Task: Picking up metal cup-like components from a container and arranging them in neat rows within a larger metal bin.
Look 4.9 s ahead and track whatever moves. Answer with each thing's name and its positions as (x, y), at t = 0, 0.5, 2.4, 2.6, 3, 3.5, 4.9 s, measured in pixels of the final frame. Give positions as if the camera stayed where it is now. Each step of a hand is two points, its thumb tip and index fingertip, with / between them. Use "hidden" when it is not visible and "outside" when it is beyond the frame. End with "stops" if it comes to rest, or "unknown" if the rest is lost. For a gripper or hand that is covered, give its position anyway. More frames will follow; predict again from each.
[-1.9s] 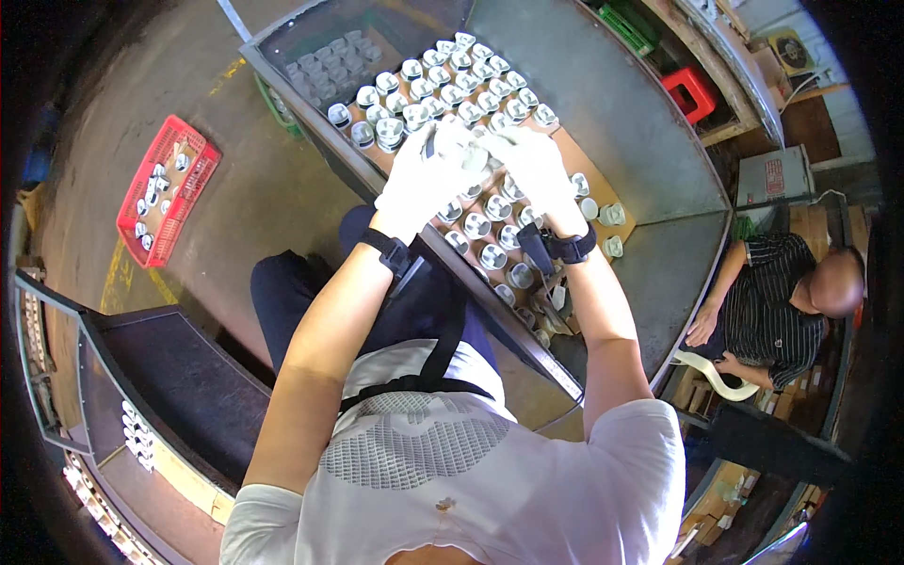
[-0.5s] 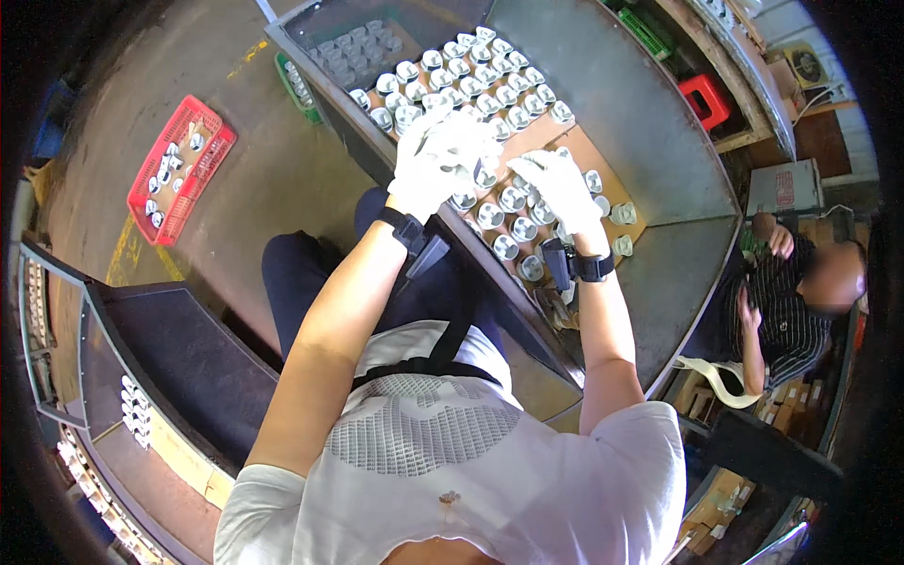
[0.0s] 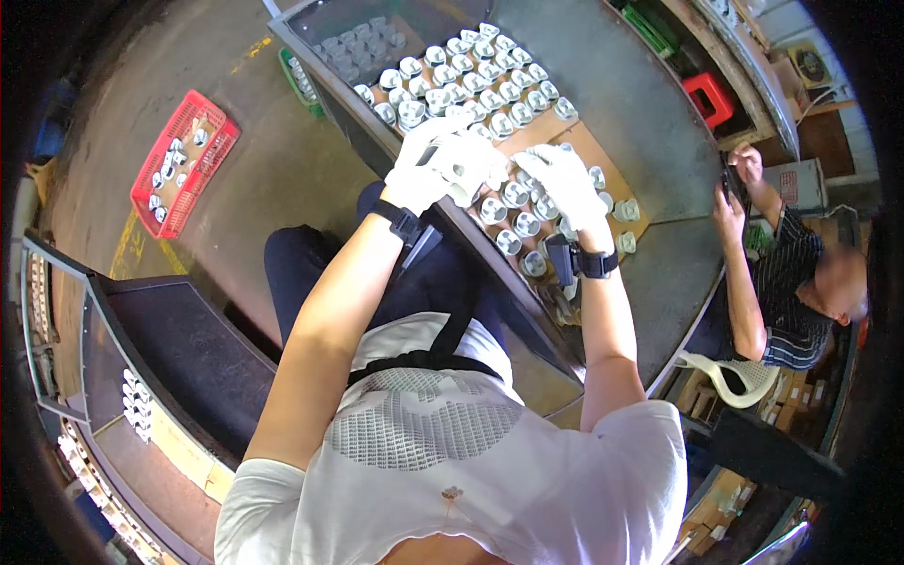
silver metal piston: (460, 162) (268, 168) (434, 102) (466, 116) (518, 143) (507, 157) (508, 167)
left hand: (455, 155)/(472, 127) (282, 135)/(311, 122) (446, 123)/(433, 89) (421, 95)/(429, 75) (407, 102)/(407, 91) (400, 113)/(418, 97) (404, 114)/(421, 95)
right hand: (529, 171)/(522, 161) (557, 173)/(553, 170) (463, 114)/(450, 113) (476, 132)/(470, 127) (522, 154)/(520, 160) (510, 176)/(513, 180) (511, 193)/(515, 194)

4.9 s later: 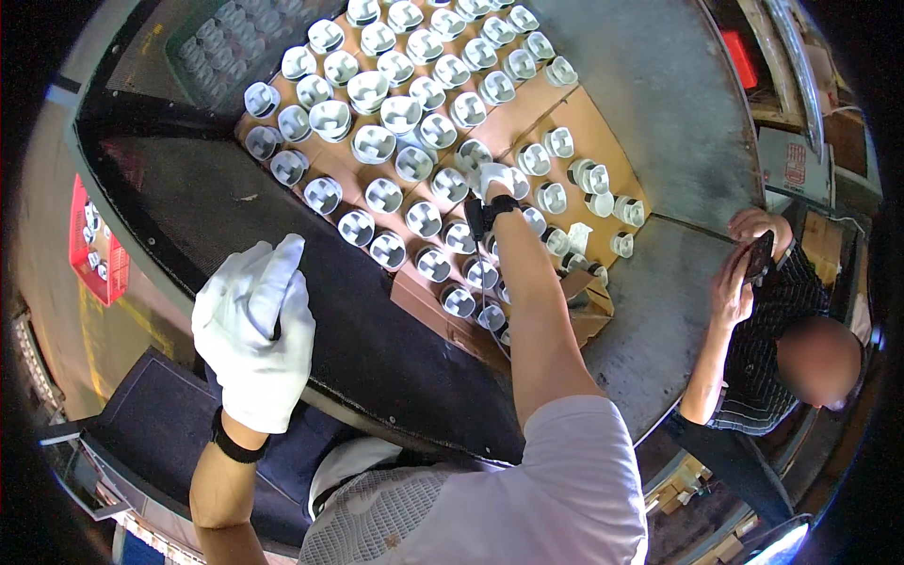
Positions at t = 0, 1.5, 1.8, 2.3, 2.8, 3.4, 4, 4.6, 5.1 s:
silver metal piston: (475, 157) (471, 153) (476, 154) (476, 154) (476, 154) (521, 128) (542, 145) stops
left hand: (283, 287)/(297, 246) (285, 288)/(295, 249) (287, 283)/(296, 245) (287, 292)/(300, 252) (288, 290)/(296, 245) (287, 290)/(297, 248) (276, 313)/(290, 266) (270, 326)/(280, 276) (274, 307)/(286, 264)
right hand: (479, 176)/(484, 173) (479, 174)/(485, 174) (518, 158)/(522, 157) (521, 130)/(523, 135) (506, 136)/(512, 135) (522, 141)/(522, 150) (572, 130)/(585, 142) (546, 73)/(549, 65) (556, 65)/(565, 66)

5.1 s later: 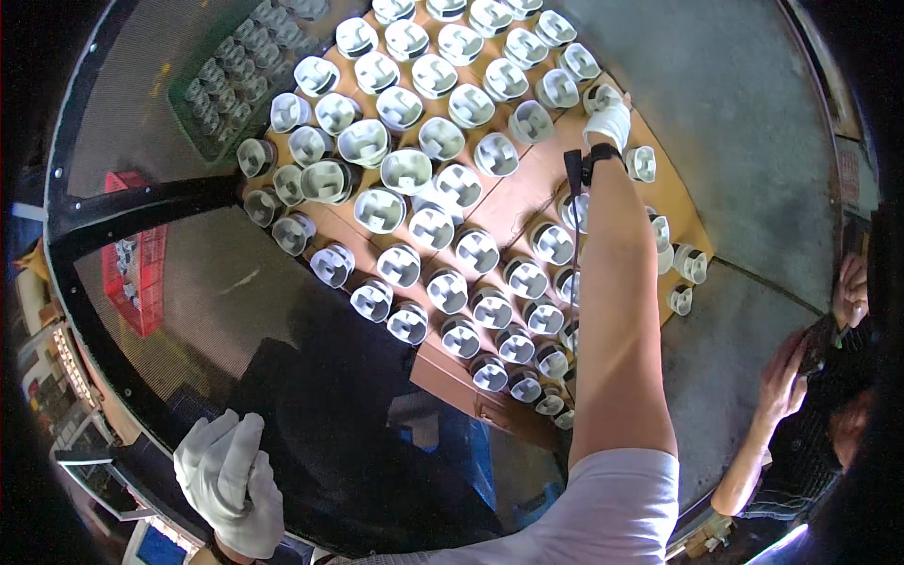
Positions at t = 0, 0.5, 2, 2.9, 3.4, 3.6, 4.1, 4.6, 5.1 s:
silver metal piston: (602, 100) (556, 179) (440, 532) (460, 558) (456, 538) (423, 550) (416, 560) outside outside
left hand: (250, 454)/(254, 421) (262, 443)/(253, 432) (462, 489)/(462, 449) (423, 544)/(448, 478) (453, 482)/(436, 462) (442, 492)/(452, 468) (356, 541)/(379, 471) outside/(259, 469) outside/(181, 536)
right hand: (617, 92)/(626, 93) (560, 212)/(558, 202) (488, 477)/(482, 438) (489, 469)/(480, 434) (483, 469)/(467, 437) (480, 490)/(461, 456) (459, 479)/(445, 423) (411, 514)/(387, 474) outside/(229, 541)

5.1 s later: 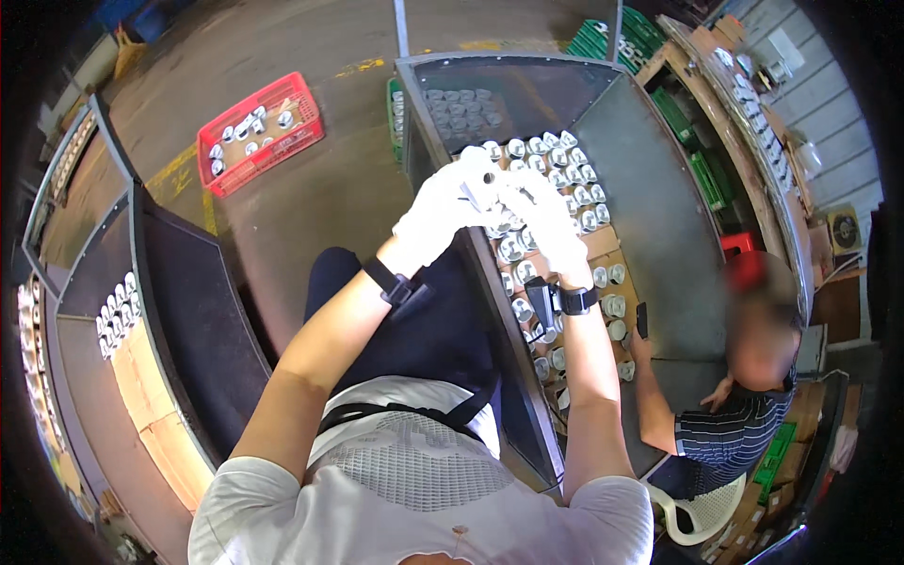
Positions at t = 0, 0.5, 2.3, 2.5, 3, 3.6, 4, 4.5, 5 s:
silver metal piston: (484, 182) (434, 190) (356, 216) (368, 208) (374, 200) (360, 211) (356, 227) (326, 249) (344, 258)
left hand: (486, 197)/(489, 163) (448, 220)/(444, 191) (334, 197)/(375, 189) (366, 203)/(387, 195) (343, 177)/(368, 176) (324, 185)/(348, 183) (354, 218)/(363, 213) (323, 244)/(352, 230) (345, 248)/(368, 260)
right hand: (511, 203)/(500, 186) (457, 178)/(438, 161) (373, 200)/(380, 210) (388, 196)/(386, 206) (385, 189)/(368, 197) (377, 195)/(380, 199) (362, 210)/(377, 207) (509, 104)/(513, 114) (517, 217)/(521, 220)

